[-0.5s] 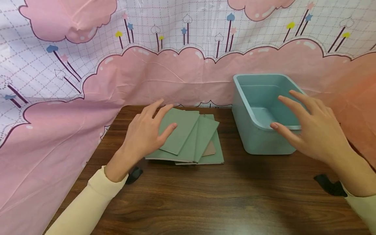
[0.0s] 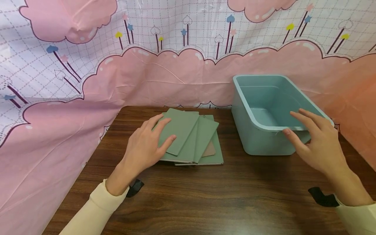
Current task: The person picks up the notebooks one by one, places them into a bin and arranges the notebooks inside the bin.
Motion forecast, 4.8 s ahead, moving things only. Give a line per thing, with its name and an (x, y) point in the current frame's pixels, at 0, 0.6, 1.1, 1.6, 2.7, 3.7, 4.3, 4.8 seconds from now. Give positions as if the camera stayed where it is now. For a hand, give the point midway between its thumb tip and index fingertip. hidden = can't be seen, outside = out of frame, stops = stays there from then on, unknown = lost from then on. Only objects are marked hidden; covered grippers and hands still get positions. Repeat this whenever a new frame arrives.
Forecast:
left hand: (175, 128) (175, 129) (179, 130) (185, 129) (187, 136) (188, 140) (189, 141) unknown

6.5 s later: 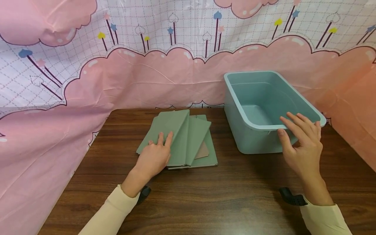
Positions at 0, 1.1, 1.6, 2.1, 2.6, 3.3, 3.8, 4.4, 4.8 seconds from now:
small green notebook: (166, 129) (161, 122) (165, 115) (169, 105) (172, 98) (177, 92) (184, 91) (200, 91) (209, 91)
left hand: (173, 142) (160, 131) (160, 119) (162, 109) (163, 104) (167, 99) (172, 97) (186, 98) (193, 99)

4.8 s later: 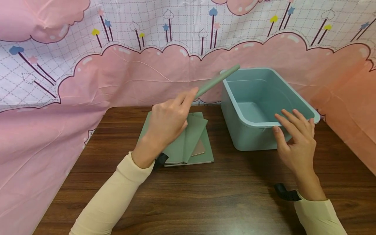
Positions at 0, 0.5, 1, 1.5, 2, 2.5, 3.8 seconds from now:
small green notebook: (204, 89) (213, 88) (221, 88) (228, 89) (231, 89) (233, 90) (231, 93)
left hand: (188, 97) (197, 97) (204, 97) (211, 97) (221, 97) (228, 100) (233, 104)

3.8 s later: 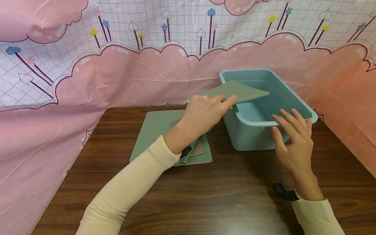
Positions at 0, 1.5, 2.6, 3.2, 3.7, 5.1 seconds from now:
small green notebook: (230, 93) (232, 93) (235, 97) stops
left hand: (231, 104) (235, 105) (236, 108) (244, 98) (241, 98) (223, 95)

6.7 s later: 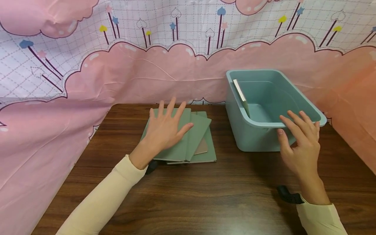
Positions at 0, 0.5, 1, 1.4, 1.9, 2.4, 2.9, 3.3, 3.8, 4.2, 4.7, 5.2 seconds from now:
large green notebook: (174, 149) (174, 149) (174, 149) (174, 149) (174, 149) (174, 149) (174, 149) (174, 149) (167, 133) stops
left hand: (192, 113) (193, 125) (193, 132) (193, 138) (193, 139) (195, 145) (194, 148) (194, 149) (191, 144) (186, 140) (185, 142) (182, 143)

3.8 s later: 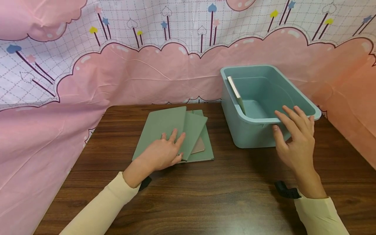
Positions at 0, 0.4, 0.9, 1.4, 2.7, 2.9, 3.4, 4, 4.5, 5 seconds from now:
large green notebook: (162, 133) (161, 132) (160, 133) (160, 133) (153, 127) (151, 125) (155, 118) (156, 113) (163, 107) (169, 99)
left hand: (187, 143) (182, 139) (180, 141) (178, 142) (169, 127) (167, 123) (165, 115) (162, 109) (166, 102) (170, 93)

